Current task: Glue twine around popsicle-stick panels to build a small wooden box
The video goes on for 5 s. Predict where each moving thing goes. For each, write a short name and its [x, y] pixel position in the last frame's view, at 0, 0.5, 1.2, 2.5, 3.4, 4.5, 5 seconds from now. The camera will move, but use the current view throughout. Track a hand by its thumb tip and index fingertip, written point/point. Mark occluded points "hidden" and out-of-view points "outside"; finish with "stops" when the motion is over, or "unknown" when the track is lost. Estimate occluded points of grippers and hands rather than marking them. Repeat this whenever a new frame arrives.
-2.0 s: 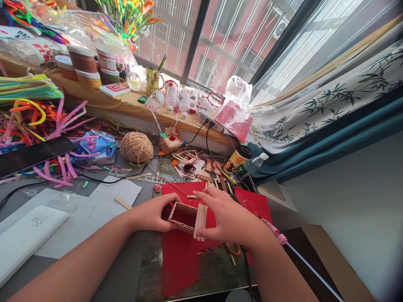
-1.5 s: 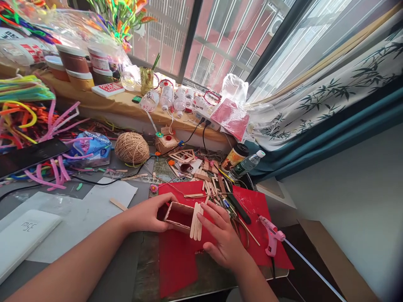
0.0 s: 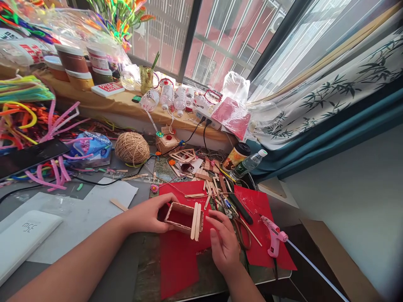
wooden popsicle stick: [201, 221] [206, 221] [212, 221] [203, 225] [208, 223] [202, 222] [202, 223]
right hand: [213, 231]/[205, 218] [202, 250]/[196, 216] [211, 236]/[212, 203] [206, 239]/[204, 208] [211, 230]/[211, 228] [207, 229]/[206, 232] [194, 248]/[197, 202]

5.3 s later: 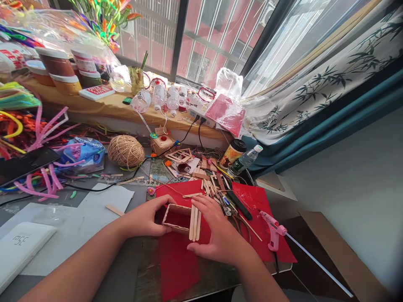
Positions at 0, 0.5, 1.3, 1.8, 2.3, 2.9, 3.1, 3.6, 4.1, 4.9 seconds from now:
right hand: [191, 246]/[189, 201] [191, 244]/[189, 201] [189, 248]/[180, 202] [195, 248]/[196, 199] [196, 241]/[195, 199] [195, 241]/[194, 196] [195, 240]/[191, 196] [193, 246]/[188, 198] [192, 254]/[206, 200] [194, 246]/[202, 203]

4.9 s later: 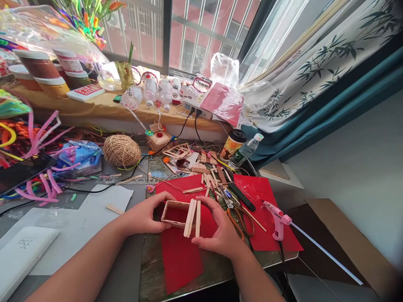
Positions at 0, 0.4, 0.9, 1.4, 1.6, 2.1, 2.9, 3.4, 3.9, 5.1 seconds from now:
small open wooden box: [179, 216] [179, 215] [178, 215] [178, 215] [178, 215] [177, 216] [173, 217] [170, 217] [174, 216] [176, 217]
wooden popsicle stick: [188, 218] [188, 218] [188, 217] [187, 218] [187, 218] [186, 218] [166, 214] [165, 219] [166, 214] [170, 212]
right hand: [192, 241]/[199, 198] [194, 238]/[195, 195] [194, 238]/[194, 196] [192, 244]/[194, 196] [191, 246]/[193, 196] [187, 239]/[185, 198] [168, 231]/[161, 194] [163, 230]/[160, 208] [165, 229]/[161, 187] [181, 232]/[176, 194]

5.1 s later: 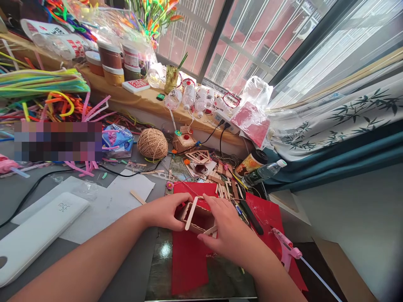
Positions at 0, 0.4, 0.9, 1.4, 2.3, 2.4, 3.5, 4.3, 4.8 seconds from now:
small open wooden box: [198, 219] [198, 220] [201, 219] [204, 215] [206, 206] [205, 206] [206, 209] stops
wooden popsicle stick: [191, 214] [191, 214] [191, 214] [193, 210] [198, 205] [198, 206] [199, 211] stops
wooden popsicle stick: [211, 230] [216, 227] [215, 227] [237, 211] [233, 215] [223, 213] [200, 212] stops
wooden popsicle stick: hidden [215, 228] [215, 228] [220, 218] [220, 199] [220, 199] [221, 202] stops
left hand: [185, 228]/[193, 211] [184, 227]/[193, 212] [186, 227]/[194, 212] [189, 223]/[195, 207] [201, 220]/[194, 206] [202, 220]/[194, 207] [197, 222]/[191, 210] [198, 224]/[192, 210] [193, 191]/[190, 197]
right hand: [202, 235]/[202, 197] [230, 218]/[225, 206] [233, 224]/[226, 221] [245, 222]/[243, 218] [243, 230]/[240, 228] [235, 231]/[233, 230] [209, 230]/[204, 232] [207, 236]/[209, 242] [206, 227]/[200, 237]

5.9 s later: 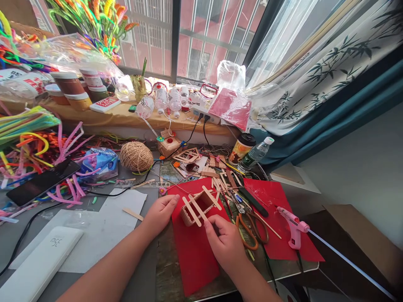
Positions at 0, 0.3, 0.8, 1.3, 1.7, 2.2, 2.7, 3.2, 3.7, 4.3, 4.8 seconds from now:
wooden popsicle stick: hidden hidden hidden hidden hidden [219, 193] [226, 203] [238, 214] [204, 204] stops
left hand: [180, 195]/[172, 209] [179, 195]/[172, 209] [178, 194]/[170, 208] [183, 218]/[172, 213] [187, 234]/[183, 213] [189, 226]/[191, 209] [189, 225]/[189, 209] stops
right hand: [207, 220]/[205, 231] [204, 220]/[203, 231] [204, 221]/[203, 231] [212, 221]/[212, 231] [225, 203]/[223, 207] [223, 204]/[223, 207] [234, 216]/[230, 216] [248, 225]/[248, 233] [215, 216]/[208, 216] [213, 216]/[206, 215] [212, 216]/[205, 214]

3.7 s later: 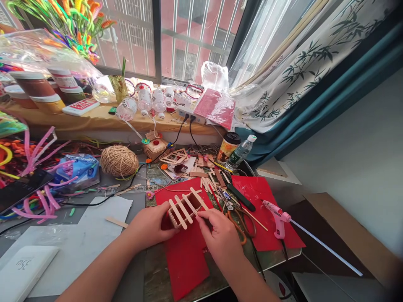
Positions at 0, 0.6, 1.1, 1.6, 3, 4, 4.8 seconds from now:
wooden popsicle stick: hidden hidden hidden hidden hidden [213, 196] [193, 204]
left hand: [176, 228]/[178, 213] [176, 228]/[177, 213] [176, 228]/[177, 214] [177, 228]/[177, 213] [171, 228]/[169, 216] [172, 228]/[170, 216] [173, 228]/[174, 214]
right hand: [202, 216]/[195, 217] [199, 216]/[192, 217] [198, 217]/[192, 215] [208, 216]/[202, 215] [212, 192]/[211, 192] [222, 204]/[219, 204] [203, 216]/[196, 216]

